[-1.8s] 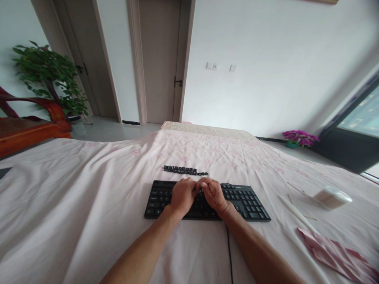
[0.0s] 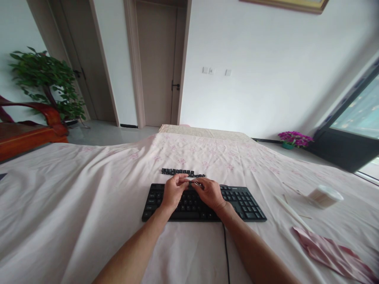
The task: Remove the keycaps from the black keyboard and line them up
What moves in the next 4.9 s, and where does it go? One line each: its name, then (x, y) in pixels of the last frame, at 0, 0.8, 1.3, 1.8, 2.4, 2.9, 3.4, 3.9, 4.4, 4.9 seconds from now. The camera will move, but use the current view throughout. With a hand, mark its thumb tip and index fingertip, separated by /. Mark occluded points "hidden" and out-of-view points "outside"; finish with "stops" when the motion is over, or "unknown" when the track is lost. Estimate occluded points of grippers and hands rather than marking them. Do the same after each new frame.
wire keycap puller: (197, 183) (198, 184) (197, 185) (197, 185) (197, 182) (201, 179) (208, 168) (208, 167) stops
black keycap: (191, 182) (193, 183) (193, 184) (193, 184) (193, 183) (196, 178) (201, 169) (198, 169) (197, 173) (196, 173)
left hand: (190, 183)/(188, 176) (192, 182)/(191, 178) (192, 183)/(190, 178) (192, 182)/(191, 179) (191, 186)/(195, 180) (190, 187)/(194, 182) (195, 194)/(197, 191) stops
right hand: (194, 184)/(192, 182) (194, 185)/(194, 182) (194, 186)/(189, 181) (194, 186)/(191, 184) (196, 182)/(194, 181) (198, 178)/(197, 177) (204, 169)/(203, 169) (200, 169)/(200, 169) (199, 171)/(198, 172) (202, 160)/(198, 168)

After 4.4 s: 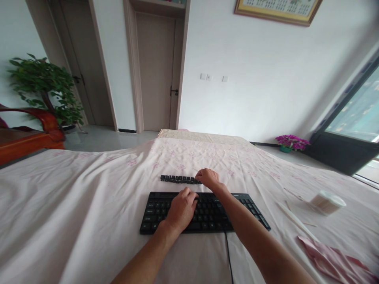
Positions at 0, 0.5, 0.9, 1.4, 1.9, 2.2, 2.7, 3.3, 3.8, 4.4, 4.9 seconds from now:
wire keycap puller: (207, 172) (207, 170) (209, 181) (209, 184) (209, 185) (206, 196) (205, 201) hidden hidden hidden (202, 194)
left hand: (196, 201)/(199, 198) (195, 201)/(199, 198) (195, 201)/(199, 199) (194, 202)/(198, 199) (196, 201)/(199, 201) (201, 204)/(200, 202) (201, 202)/(200, 203) (199, 201)/(200, 198) (199, 201)/(199, 200) (199, 199)/(197, 201) (194, 197)/(195, 187)
right hand: (199, 178)/(198, 178) (202, 167)/(198, 175) (205, 178)/(204, 177) (204, 188)/(200, 195) (205, 190)/(200, 198) (205, 194)/(201, 201) (206, 196)/(202, 202) (206, 198)/(199, 198) (207, 198)/(199, 200) (206, 200)/(197, 199) (207, 195)/(199, 189)

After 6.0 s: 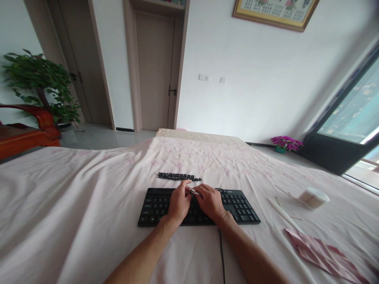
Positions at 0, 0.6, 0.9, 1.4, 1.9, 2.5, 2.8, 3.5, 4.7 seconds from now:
left hand: (189, 195)/(192, 182) (189, 195)/(193, 184) (189, 195)/(194, 185) (189, 195)/(194, 185) (189, 196)/(194, 187) (189, 195)/(195, 189) stops

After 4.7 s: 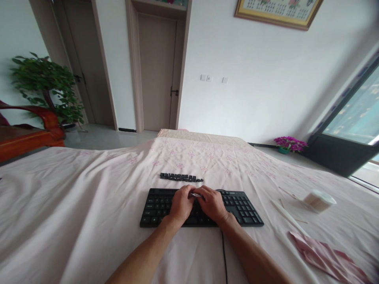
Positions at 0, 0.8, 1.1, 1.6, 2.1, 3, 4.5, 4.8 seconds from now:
wire keycap puller: (197, 196) (208, 180) (210, 179) hidden hidden (214, 178) (208, 196) (211, 196)
black keycap: (192, 194) (203, 182) (206, 180) (200, 173) (198, 177) stops
left hand: (193, 197)/(198, 192) (191, 196)/(197, 192) (191, 197)/(198, 195) (192, 197)/(198, 195) (192, 197)/(198, 195) (193, 198)/(198, 195) (205, 195)/(202, 198) (206, 196)/(205, 198)
right hand: (199, 195)/(194, 194) (205, 181)/(205, 183) (208, 179)/(208, 180) (202, 172)/(201, 173) (201, 175)/(200, 175) (210, 170)/(205, 177) (207, 193)/(203, 198) (209, 193)/(205, 199)

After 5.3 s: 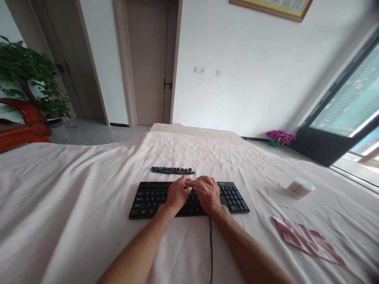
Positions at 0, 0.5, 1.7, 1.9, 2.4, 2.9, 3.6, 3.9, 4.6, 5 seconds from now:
wire keycap puller: (198, 189) (193, 182) hidden hidden (204, 165) (206, 174) (204, 176) (203, 182) (208, 181) (203, 185)
black keycap: (189, 185) (188, 182) (194, 169) stops
left hand: (189, 188)/(192, 182) (188, 184)/(188, 174) (187, 186)/(192, 181) (187, 186)/(192, 181) (188, 187)/(192, 183) (189, 188)/(193, 184) (195, 191)/(195, 189) (200, 186)/(197, 190) (201, 185)/(199, 191) (197, 189)/(197, 189)
right hand: (194, 186)/(189, 183) (192, 183)/(191, 184) (195, 168)/(194, 168) (195, 167)/(194, 169) (201, 163)/(196, 169) (199, 175)/(195, 181) (199, 177)/(195, 186) (200, 178)/(196, 186) (204, 179)/(201, 191) (203, 180)/(197, 188)

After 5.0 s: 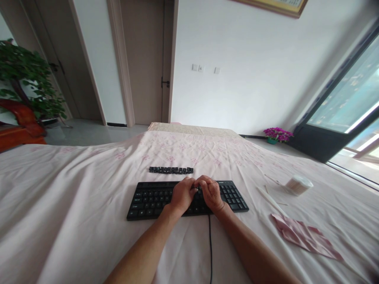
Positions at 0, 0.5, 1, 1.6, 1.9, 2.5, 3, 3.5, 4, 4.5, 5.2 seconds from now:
wire keycap puller: (202, 185) (201, 182) (200, 180) (200, 180) (204, 172) hidden hidden (208, 180) (212, 181) (206, 171) (206, 166)
black keycap: hidden (195, 182) (194, 180) (194, 181) (197, 173) (195, 169) stops
left hand: (196, 189)/(196, 189) (193, 189)/(196, 179) (195, 184)/(192, 174) (191, 185)/(192, 173) (191, 186)/(195, 181) (191, 186)/(196, 183) (191, 186)/(196, 183) (192, 188)/(197, 186) stops
right hand: (201, 179)/(196, 187) (204, 179)/(195, 177) (196, 179)/(195, 181) (196, 179)/(195, 179) (200, 172)/(199, 173) (198, 167)/(197, 168) (199, 160)/(198, 166) (209, 173)/(208, 176) (211, 171)/(208, 178) (203, 173)/(203, 179) (203, 168)/(203, 175)

